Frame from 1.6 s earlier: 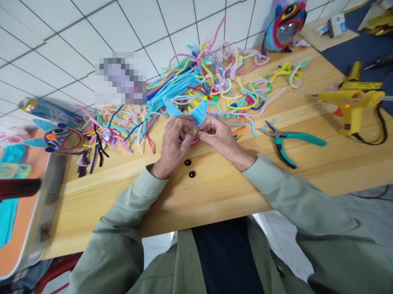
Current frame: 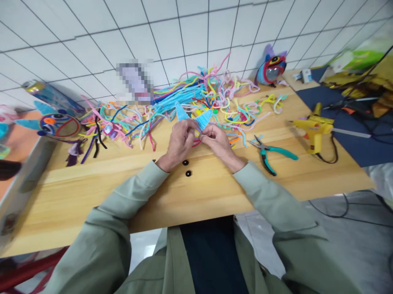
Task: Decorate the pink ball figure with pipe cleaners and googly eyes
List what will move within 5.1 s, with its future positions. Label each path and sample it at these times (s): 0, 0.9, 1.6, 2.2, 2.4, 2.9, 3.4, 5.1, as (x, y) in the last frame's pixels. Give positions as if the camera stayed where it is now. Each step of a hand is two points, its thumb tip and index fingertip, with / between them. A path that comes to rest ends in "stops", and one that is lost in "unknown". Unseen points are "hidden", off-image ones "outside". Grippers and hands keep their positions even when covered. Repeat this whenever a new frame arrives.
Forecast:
pink ball figure with blue ears: (195, 131) (193, 128) (198, 128) (191, 127) (188, 128) (185, 138) (179, 143) (190, 140)
left hand: (192, 130)/(196, 131) (193, 131)/(180, 114) (204, 130)/(193, 114) (196, 126)/(185, 108) unknown

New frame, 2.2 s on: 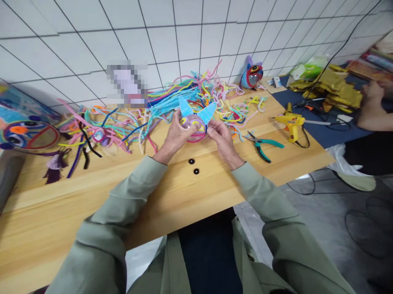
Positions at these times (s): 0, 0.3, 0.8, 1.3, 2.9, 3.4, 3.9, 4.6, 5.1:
pink ball figure with blue ears: (194, 127) (195, 126) (193, 133) (188, 138) (193, 140) (195, 140) (190, 137) (192, 136) (194, 136)
right hand: (206, 128)/(208, 123) (208, 129)/(211, 119) (215, 137)/(214, 124) (219, 139)/(211, 128) (241, 143)/(233, 142) (239, 140)/(237, 141) (236, 144)/(232, 143) (242, 116)/(237, 118) (229, 113)/(226, 114)

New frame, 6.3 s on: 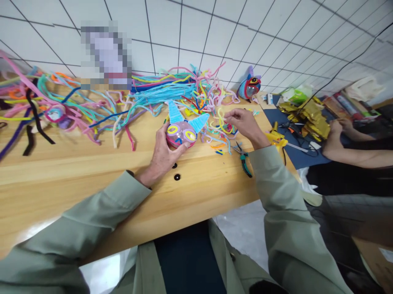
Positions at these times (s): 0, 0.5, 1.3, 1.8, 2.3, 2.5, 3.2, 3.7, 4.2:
short pale pink pipe cleaner: (223, 119) (218, 125) (198, 152) (194, 151) (195, 150) (195, 151) (195, 154) (196, 154) (193, 156)
left hand: (188, 145)/(169, 123) (188, 145)/(170, 123) (191, 155)/(189, 144) (192, 153)/(191, 154) (190, 152)/(187, 157) (191, 153)/(187, 159) (196, 156)/(194, 159) (195, 156)/(193, 160) (190, 157)/(192, 160)
right hand: (226, 119)/(224, 118) (221, 125)/(220, 123) (201, 151)/(200, 154) (196, 149)/(196, 151) (197, 147)/(196, 151) (200, 148)/(200, 152) (197, 152)/(198, 155) (197, 153)/(198, 153) (194, 156)/(196, 160)

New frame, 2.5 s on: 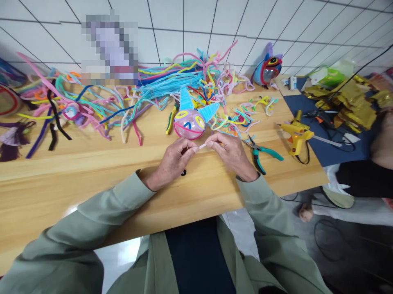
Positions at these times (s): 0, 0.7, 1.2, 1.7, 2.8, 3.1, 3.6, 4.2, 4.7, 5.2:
left hand: (197, 147)/(193, 154) (202, 151)/(200, 154) (200, 151)/(199, 155) (196, 152)/(198, 156) (195, 147)/(194, 152) (195, 146)/(195, 151) (195, 147)/(199, 151) (201, 149)/(201, 154) (202, 152)/(203, 151) (198, 147)/(198, 147)
right hand: (207, 142)/(206, 147) (203, 146)/(204, 150) (203, 148)/(204, 148) (200, 151)/(202, 155) (199, 149)/(202, 155) (201, 148)/(202, 155) (201, 147)/(202, 152) (202, 146)/(203, 151) (199, 149)/(204, 153) (198, 150)/(200, 150)

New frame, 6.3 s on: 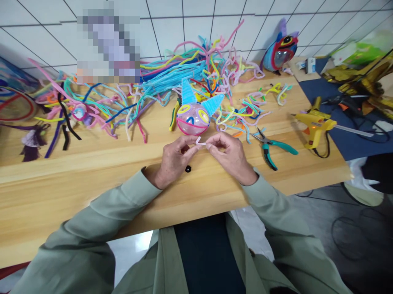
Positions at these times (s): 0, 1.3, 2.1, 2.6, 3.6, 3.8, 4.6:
teal-handled pliers: (266, 143) (266, 143) (266, 143) (266, 143) (281, 145) (271, 145) (207, 156)
left hand: (203, 146)/(199, 141) (201, 141)/(200, 149) (202, 139)/(198, 154) (205, 144)/(201, 156) (210, 149)/(202, 159) (209, 147)/(202, 156) (204, 143)/(199, 155)
right hand: (205, 145)/(206, 147) (203, 144)/(205, 147) (206, 145)/(204, 147) (207, 143)/(208, 145) (279, 153)/(280, 142) (284, 163)/(256, 150) (215, 167)/(212, 153)

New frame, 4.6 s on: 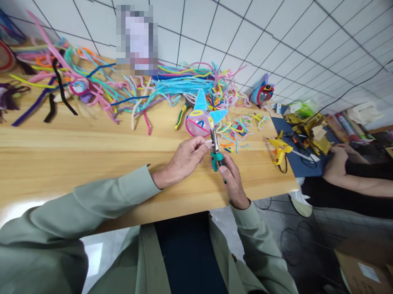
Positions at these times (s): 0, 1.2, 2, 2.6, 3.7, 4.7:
short pale pink pipe cleaner: (208, 144) (212, 150) (218, 157) (216, 157) (217, 157) (215, 161)
teal-handled pliers: (216, 154) (250, 156) (255, 155) stops
left hand: (214, 143)/(205, 153) (216, 149)/(210, 157) (218, 159)/(212, 164) (221, 158)/(214, 161) (222, 160)/(214, 160) (224, 163)/(212, 165)
right hand: (218, 165)/(213, 155) (247, 158)/(254, 153) (218, 160)/(220, 156) (217, 156)/(216, 157) (218, 159)/(219, 156) (216, 160)/(216, 161)

